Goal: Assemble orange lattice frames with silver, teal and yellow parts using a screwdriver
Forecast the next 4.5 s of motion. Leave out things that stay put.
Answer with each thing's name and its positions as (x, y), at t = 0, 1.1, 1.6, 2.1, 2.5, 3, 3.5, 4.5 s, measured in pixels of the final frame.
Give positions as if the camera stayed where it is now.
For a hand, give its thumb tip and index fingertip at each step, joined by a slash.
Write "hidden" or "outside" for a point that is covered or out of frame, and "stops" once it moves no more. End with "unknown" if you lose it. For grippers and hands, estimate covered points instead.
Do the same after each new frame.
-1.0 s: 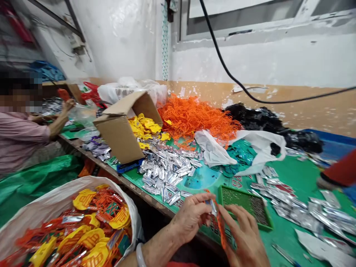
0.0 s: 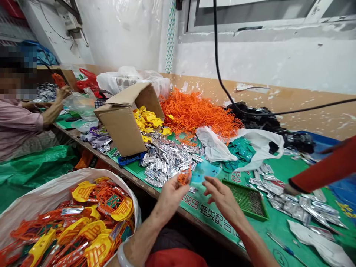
orange lattice frame with teal insert: (184, 179) (182, 188) (204, 197) (212, 194) (222, 197) (228, 207) (227, 207) (228, 204)
small silver plastic strip: hidden (204, 194) (207, 197) (212, 199) (220, 214) (229, 228) (228, 227) (228, 220)
left hand: (191, 187)/(193, 182) (169, 169)/(183, 175) (194, 183)/(210, 190) (214, 202)/(217, 197) (217, 216)/(227, 211) (218, 220)/(230, 221) (216, 220)/(227, 221) (213, 209)/(223, 214)
right hand: (204, 182)/(199, 179) (202, 187)/(205, 188) (214, 194)/(213, 196) (220, 197)/(216, 199) (228, 218)/(225, 214) (236, 230)/(233, 229) (236, 228)/(231, 226) (239, 227)/(233, 220)

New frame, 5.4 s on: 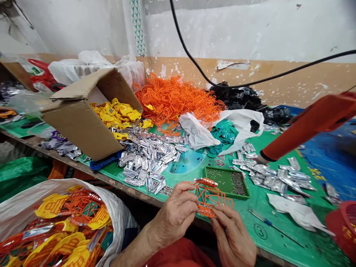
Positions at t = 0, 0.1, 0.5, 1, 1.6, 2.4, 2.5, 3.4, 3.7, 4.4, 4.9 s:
orange lattice frame with teal insert: (206, 197) (207, 197) (207, 199) (206, 200) (206, 201) (204, 203) (204, 203) (208, 200) (208, 201) (188, 201) (189, 201)
small silver plastic strip: (205, 212) (206, 213) (207, 215) (206, 215) (207, 218) hidden hidden (208, 215) (210, 220) (189, 192) (191, 193)
orange electric screwdriver: (306, 126) (306, 126) (306, 126) (306, 126) (306, 126) (306, 126) (306, 126) (306, 126) (306, 126) outside (280, 134)
left hand: (194, 207)/(203, 215) (194, 207)/(202, 216) (197, 209)/(203, 218) (198, 212)/(206, 212) (199, 214)/(204, 222) (199, 219)/(210, 210) (199, 220)/(210, 211) (194, 210)/(213, 208) (201, 221)/(208, 229) (195, 191)/(195, 193) (197, 191)/(193, 195)
right hand: (215, 217)/(209, 210) (215, 219)/(209, 211) (217, 220)/(212, 214) (218, 221)/(213, 216) (218, 222)/(212, 218) (210, 225)/(205, 216) (210, 226)/(205, 217) (221, 219)/(212, 219) (216, 221)/(209, 220) (338, 134)/outside (235, 151)/(241, 141)

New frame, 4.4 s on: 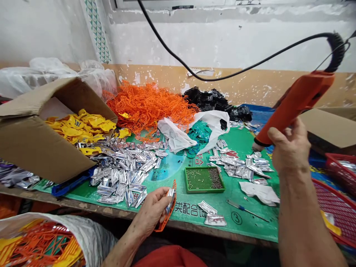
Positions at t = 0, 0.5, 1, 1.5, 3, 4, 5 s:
orange lattice frame with teal insert: (169, 208) (170, 207) (171, 207) (172, 206) (174, 208) (175, 210) (174, 202)
small silver plastic strip: (170, 198) (172, 199) (173, 198) (173, 197) (177, 200) (178, 201) (174, 195)
orange electric screwdriver: (292, 108) (229, 133) (220, 149) (218, 149) (220, 148) (220, 158) (219, 151)
left hand: (175, 196)/(176, 197) (176, 195)/(174, 200) (176, 196)/(177, 201) (176, 194)/(178, 199) (181, 197)/(182, 196) (183, 198)/(183, 199) (173, 196)/(175, 192)
right hand: (272, 127)/(285, 112) (203, 151)/(208, 141) (197, 160)/(201, 161) (196, 162)/(200, 161) (190, 167)/(198, 147) (185, 178)/(195, 155) (197, 163)/(201, 164)

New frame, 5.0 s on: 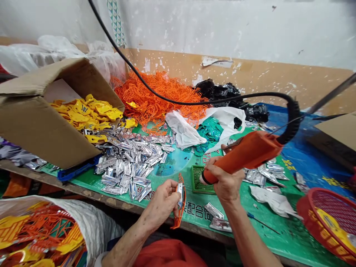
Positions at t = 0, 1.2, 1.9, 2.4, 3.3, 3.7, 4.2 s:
orange electric screwdriver: (242, 156) (248, 152) (254, 164) (255, 169) stops
left hand: (178, 196)/(181, 192) (180, 195)/(177, 201) (182, 195)/(176, 203) (185, 193)/(178, 202) stops
right hand: (209, 165)/(213, 165) (212, 161)/(216, 160) (202, 182)/(216, 147) (200, 188)/(214, 152) (202, 186)/(216, 151) (202, 183)/(217, 148) (202, 187)/(218, 153)

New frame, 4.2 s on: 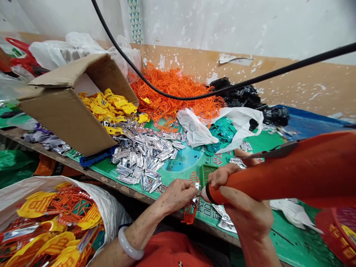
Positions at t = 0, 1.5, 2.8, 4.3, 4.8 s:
orange electric screwdriver: (284, 171) (303, 173) (290, 166) (293, 169) (299, 171)
left hand: (197, 191)/(190, 197) (192, 188)/(189, 199) (195, 190)/(195, 196) stops
right hand: (220, 184)/(238, 152) (224, 173)/(244, 152) (221, 175)/(238, 152) (222, 177)/(230, 170) (230, 176)/(248, 151)

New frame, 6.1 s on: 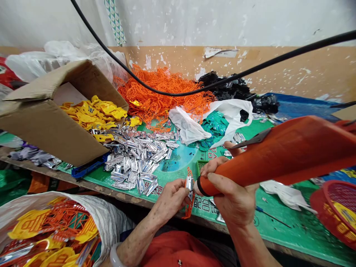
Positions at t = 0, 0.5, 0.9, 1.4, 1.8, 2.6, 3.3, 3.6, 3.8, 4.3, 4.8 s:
orange electric screwdriver: (270, 156) (270, 155) (284, 154) (295, 157) (295, 158) (294, 157) (298, 153) (298, 154) (295, 153) (290, 150) (277, 150)
left hand: (189, 190)/(193, 192) (190, 186)/(194, 191) (189, 186)/(195, 185) (198, 191)/(201, 196) (196, 190)/(199, 196) (198, 192)/(204, 197) (198, 193)/(203, 200) (197, 192)/(203, 201) (197, 192)/(202, 199) (190, 186)/(193, 173) (192, 182)/(197, 187)
right hand: (210, 172)/(227, 143) (210, 172)/(228, 144) (220, 167)/(239, 140) (229, 170)/(248, 139) (232, 170)/(251, 141) (232, 170)/(250, 140) (229, 171)/(245, 139) (227, 172)/(244, 140) (225, 170)/(242, 141) (228, 166)/(245, 137) (218, 167)/(233, 138)

